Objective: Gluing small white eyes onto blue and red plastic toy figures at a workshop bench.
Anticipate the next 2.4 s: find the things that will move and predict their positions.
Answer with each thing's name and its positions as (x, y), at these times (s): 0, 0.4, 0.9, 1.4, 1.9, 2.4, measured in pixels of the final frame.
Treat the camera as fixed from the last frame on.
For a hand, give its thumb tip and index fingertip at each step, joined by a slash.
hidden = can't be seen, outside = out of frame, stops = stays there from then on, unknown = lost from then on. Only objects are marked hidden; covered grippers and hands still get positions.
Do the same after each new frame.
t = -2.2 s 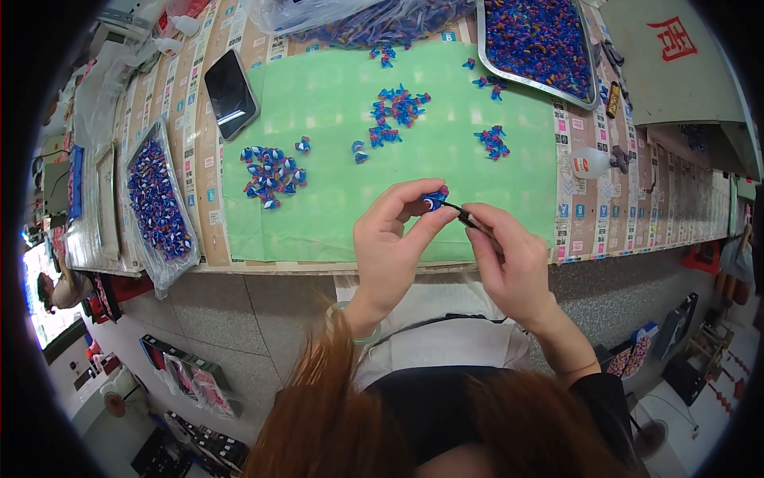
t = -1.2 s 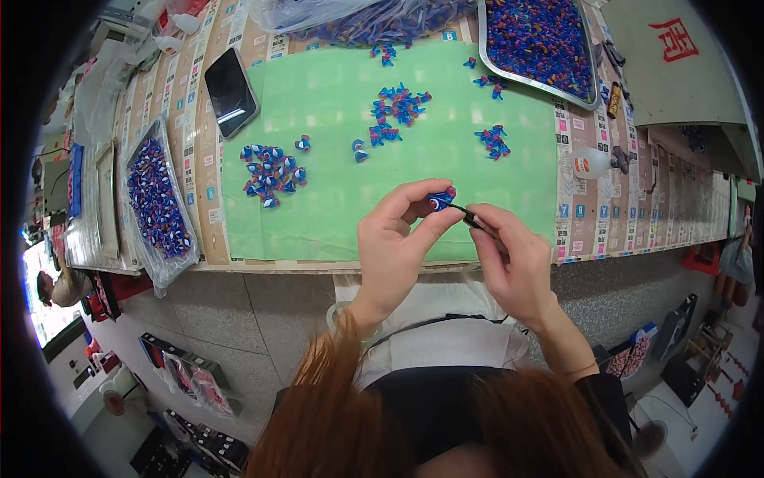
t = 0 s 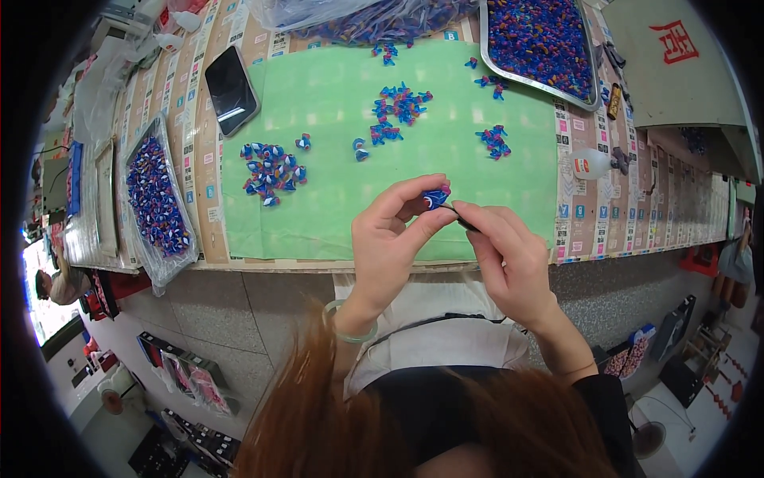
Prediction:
small blue and red toy figure: (436, 197) (431, 196) (437, 195) (393, 199) (365, 199) hidden
thin black pen-like tool: (469, 223) (466, 222) (472, 219) (681, 241) (625, 148) (625, 148)
left hand: (448, 213)/(441, 180) (445, 212)/(436, 181) (448, 211)/(440, 180) (385, 189)/(405, 170) (364, 193)/(367, 178) (307, 149)/(300, 133)
right hand: (483, 232)/(466, 205) (477, 231)/(464, 204) (481, 230)/(470, 199) (677, 226)/(695, 213) (638, 129)/(647, 117) (604, 176)/(619, 158)

